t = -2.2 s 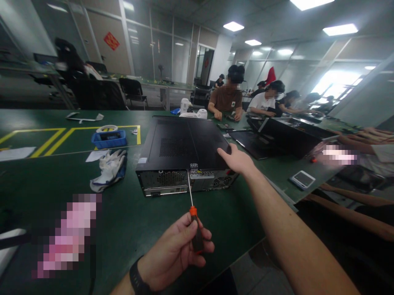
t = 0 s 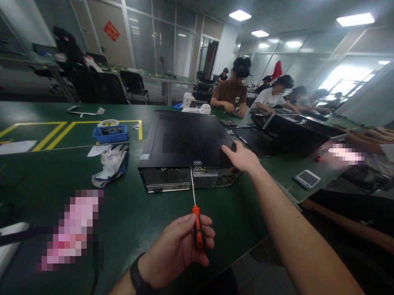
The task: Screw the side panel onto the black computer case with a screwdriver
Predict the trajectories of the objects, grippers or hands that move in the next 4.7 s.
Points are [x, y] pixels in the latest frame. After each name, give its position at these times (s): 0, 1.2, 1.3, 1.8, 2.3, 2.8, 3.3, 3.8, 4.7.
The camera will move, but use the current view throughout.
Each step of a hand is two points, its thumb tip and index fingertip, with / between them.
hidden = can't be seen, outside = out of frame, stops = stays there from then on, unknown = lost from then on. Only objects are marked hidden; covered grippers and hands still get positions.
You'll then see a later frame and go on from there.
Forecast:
left hand: [196, 216]/[207, 221] [199, 217]/[204, 222] [197, 214]/[207, 221] [201, 218]/[203, 223] [199, 216]/[211, 222] [206, 219]/[206, 223] [209, 217]/[208, 221] [204, 220]/[215, 227] [200, 215]/[214, 228]

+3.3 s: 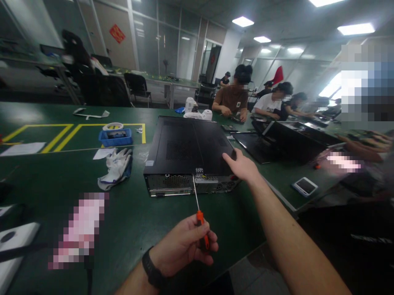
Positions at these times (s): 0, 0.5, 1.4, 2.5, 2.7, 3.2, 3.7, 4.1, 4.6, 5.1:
left hand: [209, 223]/[208, 227] [205, 226]/[214, 233] [201, 221]/[213, 233] [202, 226]/[213, 236] [205, 228]/[210, 238] [202, 225]/[213, 237] [205, 227]/[208, 238] [202, 224]/[213, 237] [204, 227]/[207, 238] [206, 230]/[207, 238]

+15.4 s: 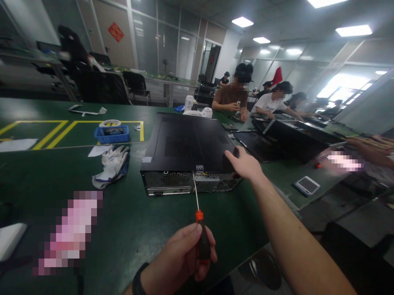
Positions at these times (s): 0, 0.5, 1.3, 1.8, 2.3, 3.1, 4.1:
left hand: [201, 223]/[213, 242] [203, 224]/[209, 241] [203, 223]/[205, 238] stops
right hand: [226, 151]/[237, 147] [226, 151]/[237, 148] [226, 150]/[237, 147] [227, 150]/[237, 147] [228, 150]/[238, 148] [230, 151]/[238, 149] [233, 207]/[238, 189]

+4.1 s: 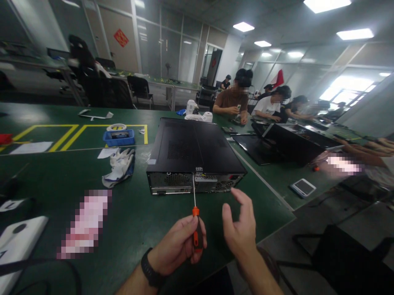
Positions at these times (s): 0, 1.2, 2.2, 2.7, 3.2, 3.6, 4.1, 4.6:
orange and black screwdriver: [196, 211] [196, 212] [204, 208] stops
left hand: [197, 216]/[203, 231] [198, 217]/[204, 231] [193, 202]/[191, 209] [182, 193]/[181, 188] [185, 182]/[185, 166] [186, 179]/[187, 166] stops
right hand: [228, 204]/[233, 189] [200, 250]/[204, 231] [210, 239]/[208, 220] [208, 228]/[211, 216] [209, 224]/[210, 216] [208, 225]/[208, 216] [209, 225]/[210, 216] [209, 219]/[203, 224]

